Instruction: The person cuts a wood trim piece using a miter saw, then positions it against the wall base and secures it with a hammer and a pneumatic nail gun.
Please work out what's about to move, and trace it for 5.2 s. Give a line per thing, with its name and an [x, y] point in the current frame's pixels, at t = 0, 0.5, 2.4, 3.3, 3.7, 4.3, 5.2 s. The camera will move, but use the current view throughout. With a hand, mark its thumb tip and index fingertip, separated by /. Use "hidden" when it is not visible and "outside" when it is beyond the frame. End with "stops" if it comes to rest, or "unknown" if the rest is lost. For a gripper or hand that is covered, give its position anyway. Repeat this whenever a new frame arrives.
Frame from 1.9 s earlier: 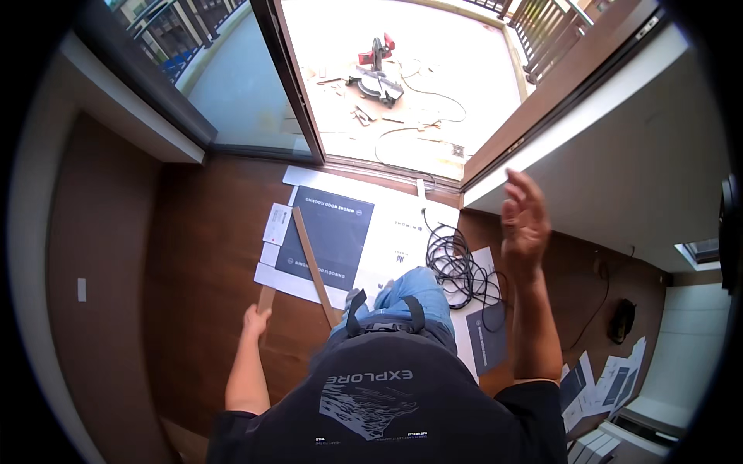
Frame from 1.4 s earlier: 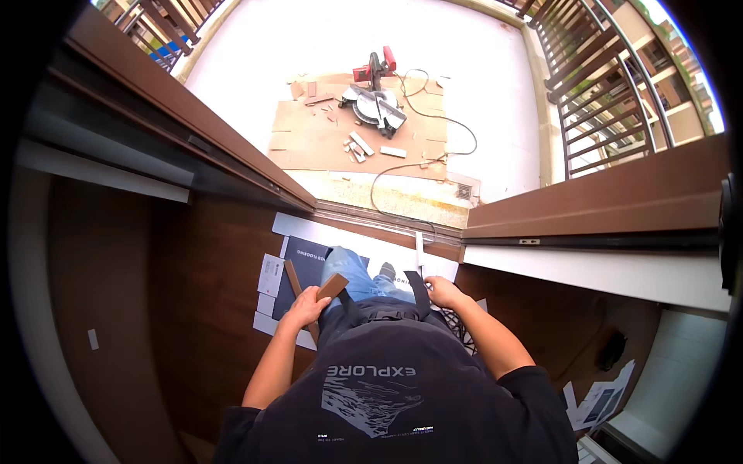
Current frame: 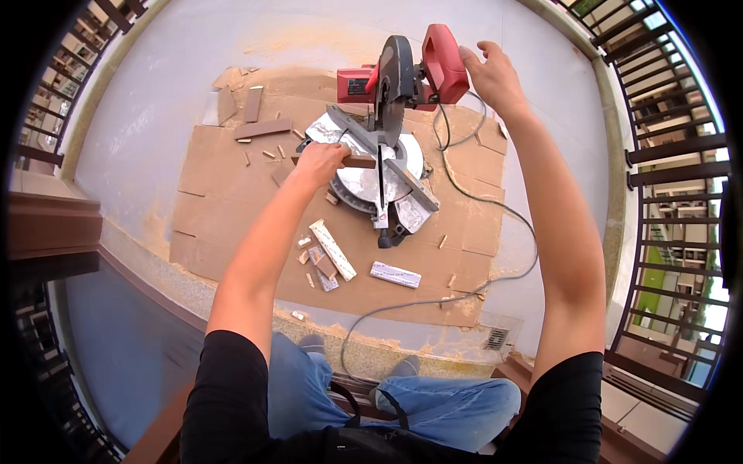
short brown wood trim piece: [340, 161] [364, 149] stops
red and black miter saw: [395, 99] [396, 109] [392, 155] [390, 157] [394, 164] [397, 172] [401, 182]
left hand: [343, 165]/[344, 158] [356, 152]/[372, 148] [365, 145]/[371, 140] [364, 144]/[371, 139] [364, 143]/[369, 140] [363, 142]/[369, 137] [363, 147]/[366, 143]
right hand: [461, 47]/[482, 43] [442, 42]/[456, 44] [454, 130]/[462, 124] [444, 127]/[449, 122] [442, 129]/[447, 122] [438, 131]/[443, 124] [441, 136]/[442, 135]

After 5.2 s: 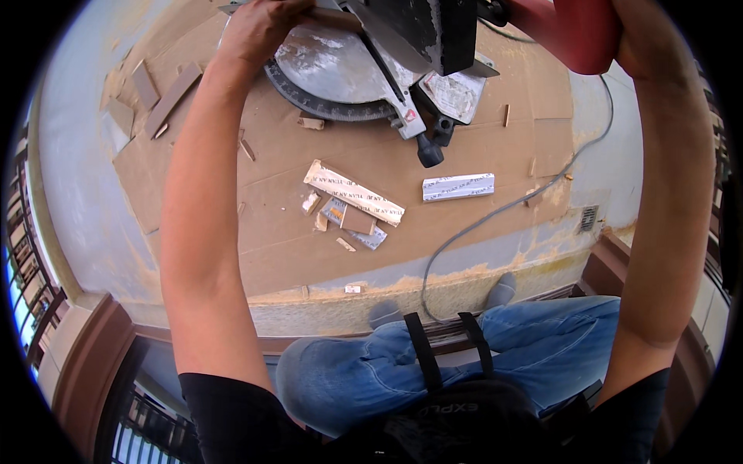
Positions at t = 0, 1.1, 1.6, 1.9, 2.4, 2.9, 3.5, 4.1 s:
short brown wood trim piece: [320, 16] [319, 24] [323, 22] [323, 19] [316, 14] [250, 50] hidden hidden
red and black miter saw: [418, 41] [415, 64] [422, 65] [420, 63] [410, 55] outside outside outside
left hand: [305, 20]/[307, 12] [300, 17]/[307, 5] [298, 20]/[307, 6] [299, 20]/[309, 7] [301, 16]/[311, 5] [245, 63]/[247, 44] unknown

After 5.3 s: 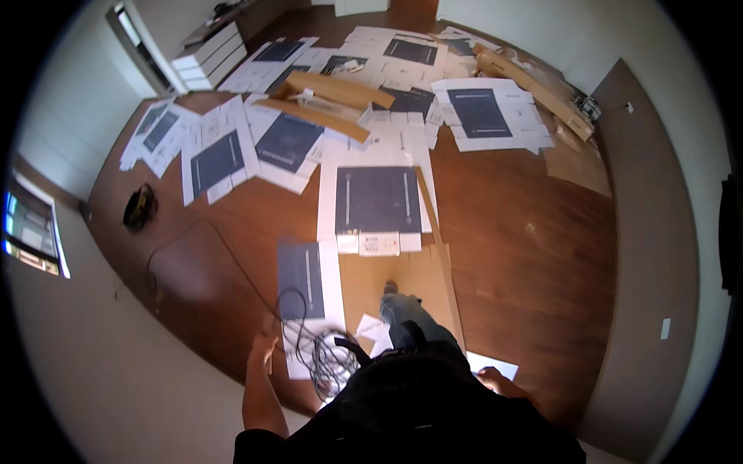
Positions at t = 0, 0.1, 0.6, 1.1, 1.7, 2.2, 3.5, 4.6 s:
short brown wood trim piece: [268, 345] [274, 286] [309, 143] [339, 65] [360, 13] outside hidden outside
left hand: [286, 335]/[278, 334] [282, 289]/[276, 288] [335, 258]/[327, 260] [345, 69]/[343, 72] [380, 46]/[376, 49] outside outside outside
right hand: [480, 371]/[483, 376] [483, 349]/[484, 355] [454, 120]/[452, 123] [492, 135]/[492, 140] [457, 21]/[459, 25] [461, 27]/[463, 30] outside outside

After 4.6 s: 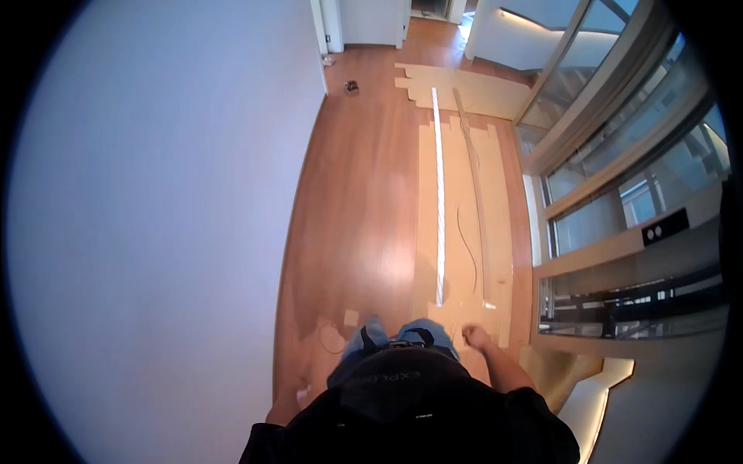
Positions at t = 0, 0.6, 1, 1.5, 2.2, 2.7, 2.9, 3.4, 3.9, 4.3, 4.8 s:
short brown wood trim piece: [304, 397] hidden hidden hidden [403, 12] outside outside outside outside [455, 13] [458, 19]
left hand: [307, 373]/[301, 371] [340, 199]/[338, 201] [332, 89]/[328, 93] [381, 37]/[377, 40] [405, 12]/[403, 14] outside outside outside outside [454, 13]/[454, 13] [456, 18]/[458, 19]
right hand: [462, 329]/[463, 335] [457, 134]/[457, 137] [445, 103]/[445, 106] [450, 58]/[451, 62] [437, 12]/[438, 16] [446, 5]/[447, 8] outside/[452, 1] outside [469, 9]/[468, 10] [475, 35]/[476, 38] [461, 19]/[461, 19]

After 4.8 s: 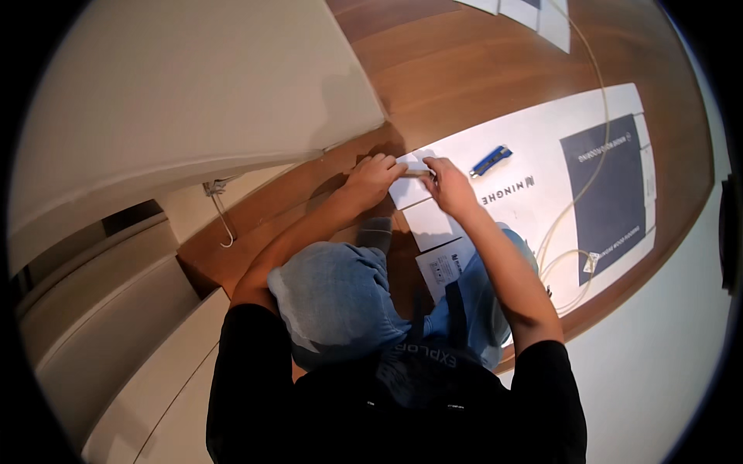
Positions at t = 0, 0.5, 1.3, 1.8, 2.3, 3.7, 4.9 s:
short brown wood trim piece: [409, 173] [351, 142] [351, 140] [354, 142] hidden hidden hidden
yellow and silver pneumatic nail gun: hidden hidden hidden hidden hidden outside [648, 117]
left hand: [392, 181]/[403, 169] [352, 146]/[356, 152] [343, 143]/[347, 148] [338, 148]/[346, 156] [479, 31]/[475, 26] [466, 14]/outside [465, 1]/outside
right hand: [425, 178]/[428, 165] [387, 137]/[385, 131] [387, 127]/[391, 121] [511, 86]/[517, 81] [537, 105]/[548, 96] outside [647, 141]/[653, 125]

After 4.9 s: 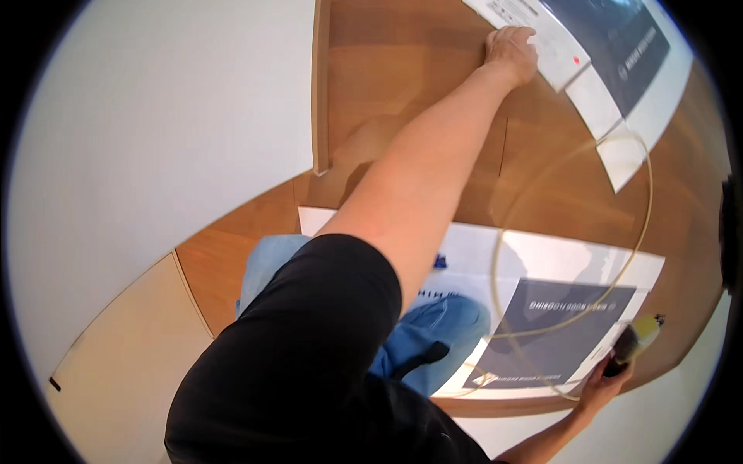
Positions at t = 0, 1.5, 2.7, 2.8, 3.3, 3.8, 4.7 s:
short brown wood trim piece: hidden [300, 153] [309, 166] [309, 167] [320, 169] [319, 171] [296, 150]
yellow and silver pneumatic nail gun: [633, 342] [391, 270] stops
left hand: [532, 53]/[533, 35] [275, 163]/[274, 155] [277, 175]/[277, 170] [292, 174]/[296, 172] [309, 168]/[319, 169] [307, 169]/[318, 172] [318, 148]/[327, 150]
right hand: [611, 356]/[632, 349] [341, 204]/[352, 192] [335, 169]/[340, 167] [334, 169]/[339, 167] [329, 173]/[337, 169] [327, 172]/[336, 168] [472, 353]/[478, 348]

